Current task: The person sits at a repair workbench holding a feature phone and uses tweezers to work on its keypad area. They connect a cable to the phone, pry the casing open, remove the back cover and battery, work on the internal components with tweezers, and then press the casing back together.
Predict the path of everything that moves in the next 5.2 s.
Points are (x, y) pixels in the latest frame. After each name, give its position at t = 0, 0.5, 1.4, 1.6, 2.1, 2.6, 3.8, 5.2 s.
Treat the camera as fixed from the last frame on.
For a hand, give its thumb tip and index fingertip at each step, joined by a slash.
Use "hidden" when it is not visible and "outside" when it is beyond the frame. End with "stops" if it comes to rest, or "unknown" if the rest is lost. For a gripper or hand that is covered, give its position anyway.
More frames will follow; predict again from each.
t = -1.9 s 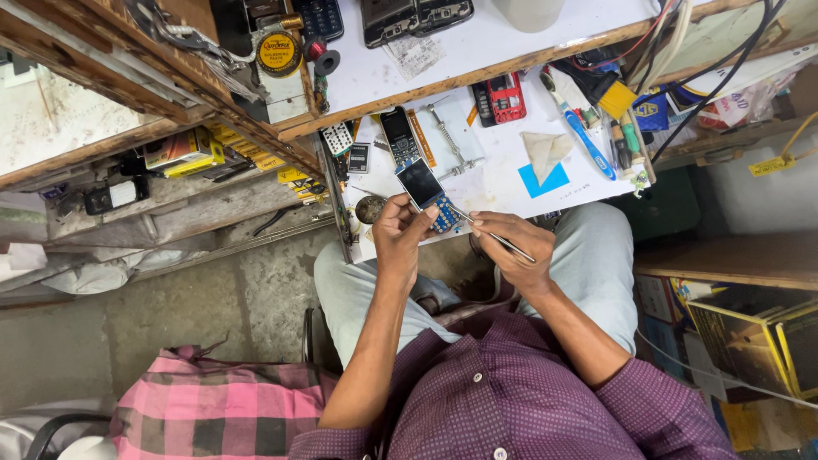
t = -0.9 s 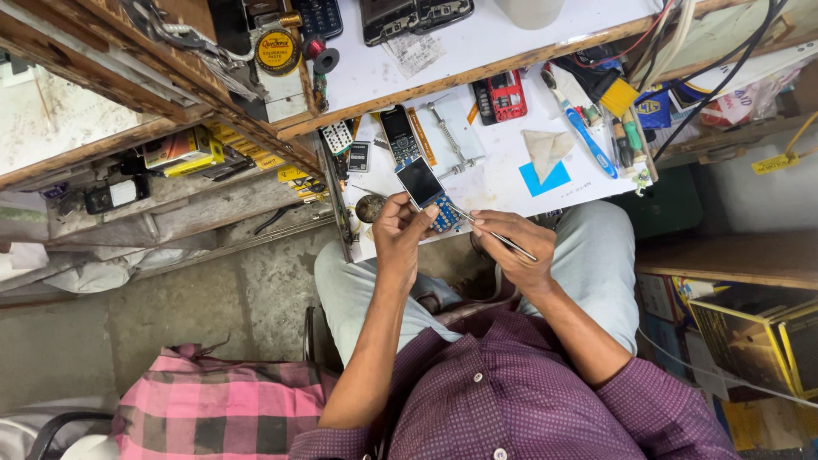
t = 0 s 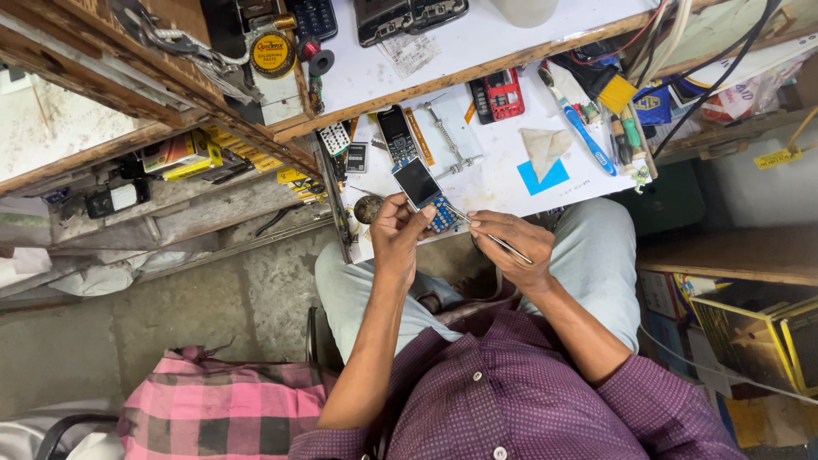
blue phone circuit board with screen: (424, 195) (429, 190) (434, 182) (433, 178) (425, 172) (404, 168) (386, 109) (380, 103)
metal tweezers: (489, 235) (500, 224) (508, 211) (544, 183) (549, 106) (553, 59) stops
left hand: (430, 206)/(423, 192) (434, 200)/(427, 187) (438, 191)/(431, 180) (437, 188)/(431, 176) (431, 183)/(424, 172) (399, 180)/(400, 178) (370, 127)/(379, 133) (376, 119)/(377, 119)
right hand: (475, 229)/(477, 222) (479, 223)/(481, 217) (482, 217)/(485, 208) (517, 191)/(522, 181) (534, 138)/(553, 93) (457, 178)/(451, 157) (393, 147)/(396, 111) (419, 144)/(419, 121)

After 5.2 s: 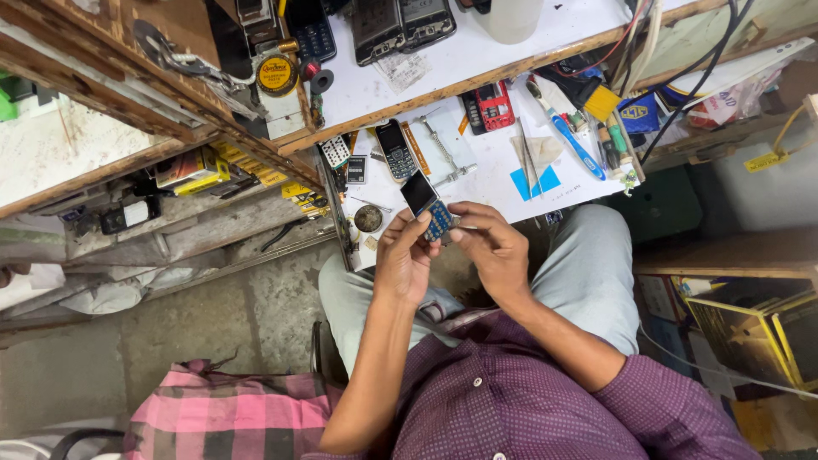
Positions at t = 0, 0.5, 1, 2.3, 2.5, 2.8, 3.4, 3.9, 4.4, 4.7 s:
blue phone circuit board with screen: (427, 206) (466, 235) (474, 247) (453, 250) (454, 251) (454, 256) (454, 259) (480, 286) (490, 301) (484, 294)
white charging cable: (649, 46) (649, 46) (649, 46) (649, 46) (662, 122) (685, 147) (677, 194) (615, 226) (630, 253) (630, 259)
left hand: (424, 217)/(423, 214) (467, 251)/(463, 235) (475, 265)/(471, 247) (456, 266)/(449, 252) (456, 267)/(448, 251) (456, 273)/(449, 257) (456, 277)/(451, 260) (480, 303)/(476, 285) (489, 318)/(489, 300) (482, 312)/(480, 293)
right hand: (457, 236)/(456, 219) (483, 254)/(477, 226) (488, 267)/(480, 243) (623, 133)/(636, 122) (642, 129)/(654, 126) (672, 155)/(678, 158) (636, 244)/(635, 248) (522, 302)/(512, 307) (587, 281)/(572, 275) (689, 206)/(667, 205)

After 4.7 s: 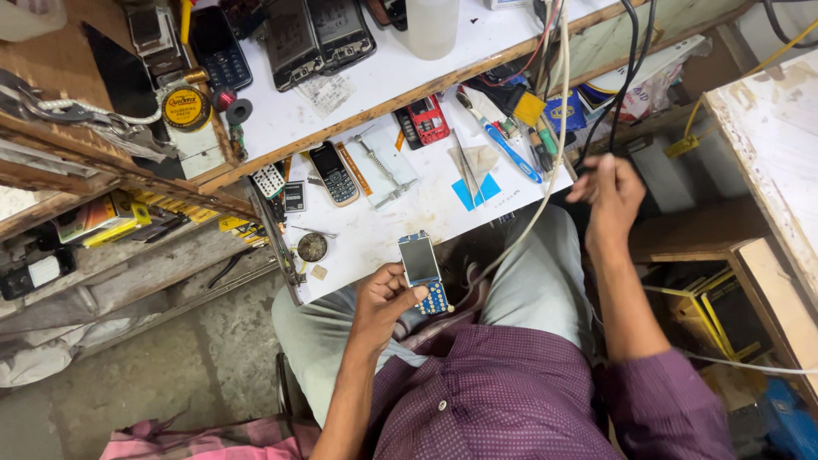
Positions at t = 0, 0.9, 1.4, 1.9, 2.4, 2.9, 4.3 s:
blue phone circuit board with screen: (423, 272) (414, 231) (428, 246) (489, 300) (439, 324) (411, 315) (398, 269)
white charging cable: (553, 181) (553, 181) (553, 181) (553, 181) (553, 181) (553, 181) (511, 181)
black cable with red lead: hidden (583, 86) (554, 253) (524, 230) (666, 188) (601, 209) (541, 258)
left hand: (423, 291)/(419, 272) (419, 249)/(409, 230) (430, 266)/(423, 249) (477, 318)/(481, 300) (427, 343)/(431, 319) (408, 335)/(403, 315) (399, 288)/(396, 267)
right hand: (603, 151)/(585, 154) (576, 93)/(587, 98) (546, 266)/(548, 273) (518, 242)/(505, 251) (659, 192)/(642, 197) (637, 198)/(663, 186) (533, 255)/(517, 257)

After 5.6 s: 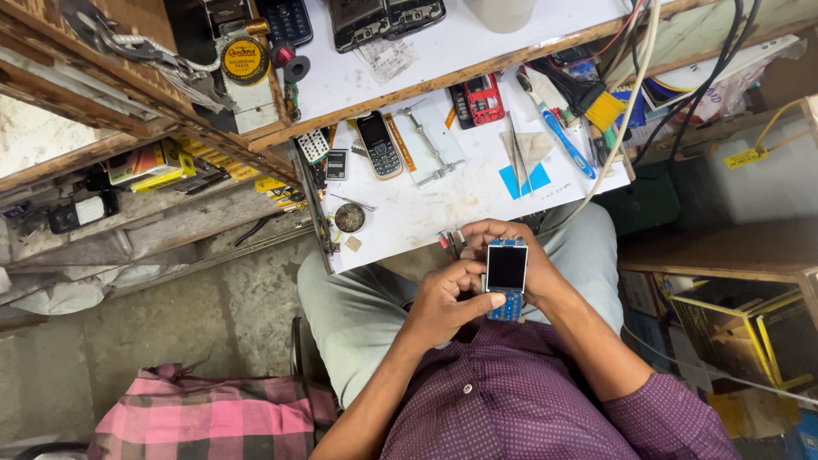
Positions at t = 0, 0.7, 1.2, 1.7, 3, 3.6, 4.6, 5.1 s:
blue phone circuit board with screen: (506, 279) (416, 205) (414, 204) (418, 206) (427, 205) (429, 205) (455, 224) (460, 227)
white charging cable: (603, 172) (601, 177) (604, 177) (603, 178) (604, 181) (604, 179) (620, 167) (622, 164)
black cable with red lead: (537, 236) (462, 307) stops
left hand: (499, 300)/(495, 275) (417, 219)/(413, 209) (416, 217)/(413, 208) (418, 218)/(416, 212) (431, 217)/(423, 214) (434, 219)/(427, 207) (458, 242)/(452, 223) (460, 244)/(455, 225)
right hand: (475, 249)/(464, 236) (481, 240)/(477, 222) (462, 254)/(464, 240) (462, 253)/(459, 238) (465, 252)/(470, 237) (465, 255)/(478, 235) (474, 245)/(464, 212) (475, 247)/(462, 220)

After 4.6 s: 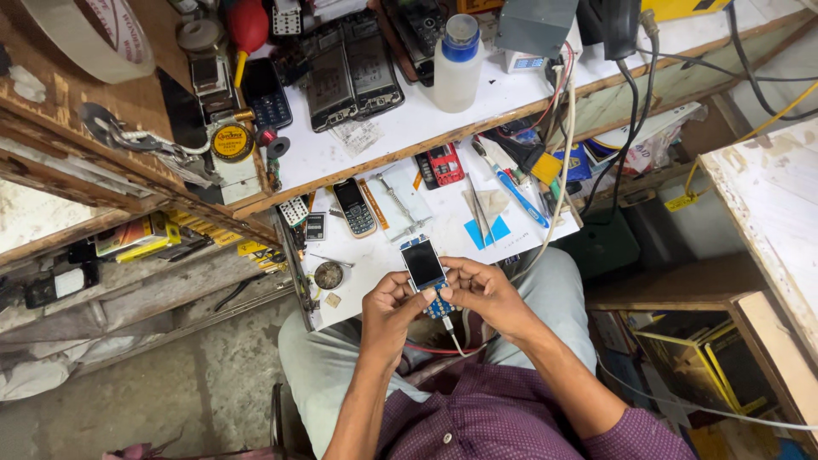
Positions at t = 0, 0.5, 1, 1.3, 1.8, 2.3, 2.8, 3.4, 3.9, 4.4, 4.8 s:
blue phone circuit board with screen: (427, 276) (431, 279) (431, 278) (431, 279) (431, 276) (435, 277) (432, 279) (430, 278) (436, 279) (437, 286) (438, 293)
left hand: (431, 293)/(424, 276) (432, 295)/(427, 278) (432, 296)/(426, 277) (432, 297)/(427, 279) (431, 294)/(427, 275) (435, 299)/(431, 273) (432, 297)/(429, 274) (432, 296)/(429, 273) (437, 298)/(432, 274) (439, 309)/(430, 283) (440, 317)/(433, 291)
right hand: (445, 295)/(434, 265) (446, 297)/(433, 273) (445, 297)/(433, 272) (445, 297)/(432, 273) (450, 298)/(435, 270) (453, 299)/(441, 271) (448, 297)/(436, 271) (443, 300)/(433, 273) (447, 304)/(440, 274) (450, 312)/(441, 280) (451, 317)/(442, 287)

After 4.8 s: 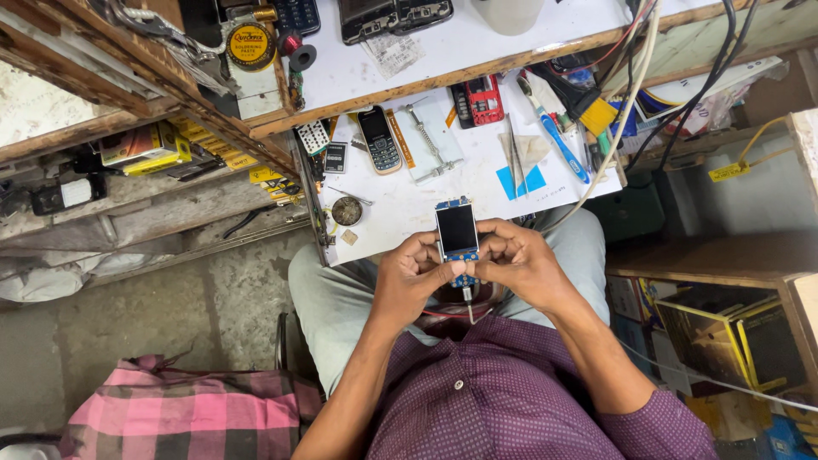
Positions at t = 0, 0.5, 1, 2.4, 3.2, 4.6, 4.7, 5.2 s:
blue phone circuit board with screen: (459, 241) (461, 249) (461, 249) (463, 264) (461, 271) (434, 240) stops
left hand: (460, 265)/(453, 238) (461, 273)/(455, 248) (461, 273)/(456, 249) (464, 286)/(458, 264) (461, 292)/(457, 272) (438, 261)/(429, 241) stops
right hand: (470, 267)/(464, 235) (474, 275)/(467, 244) (474, 275)/(467, 244) (478, 289)/(470, 259) (476, 294)/(466, 267) (516, 185)/(532, 159) (514, 179)/(536, 144) (527, 176)/(533, 140)

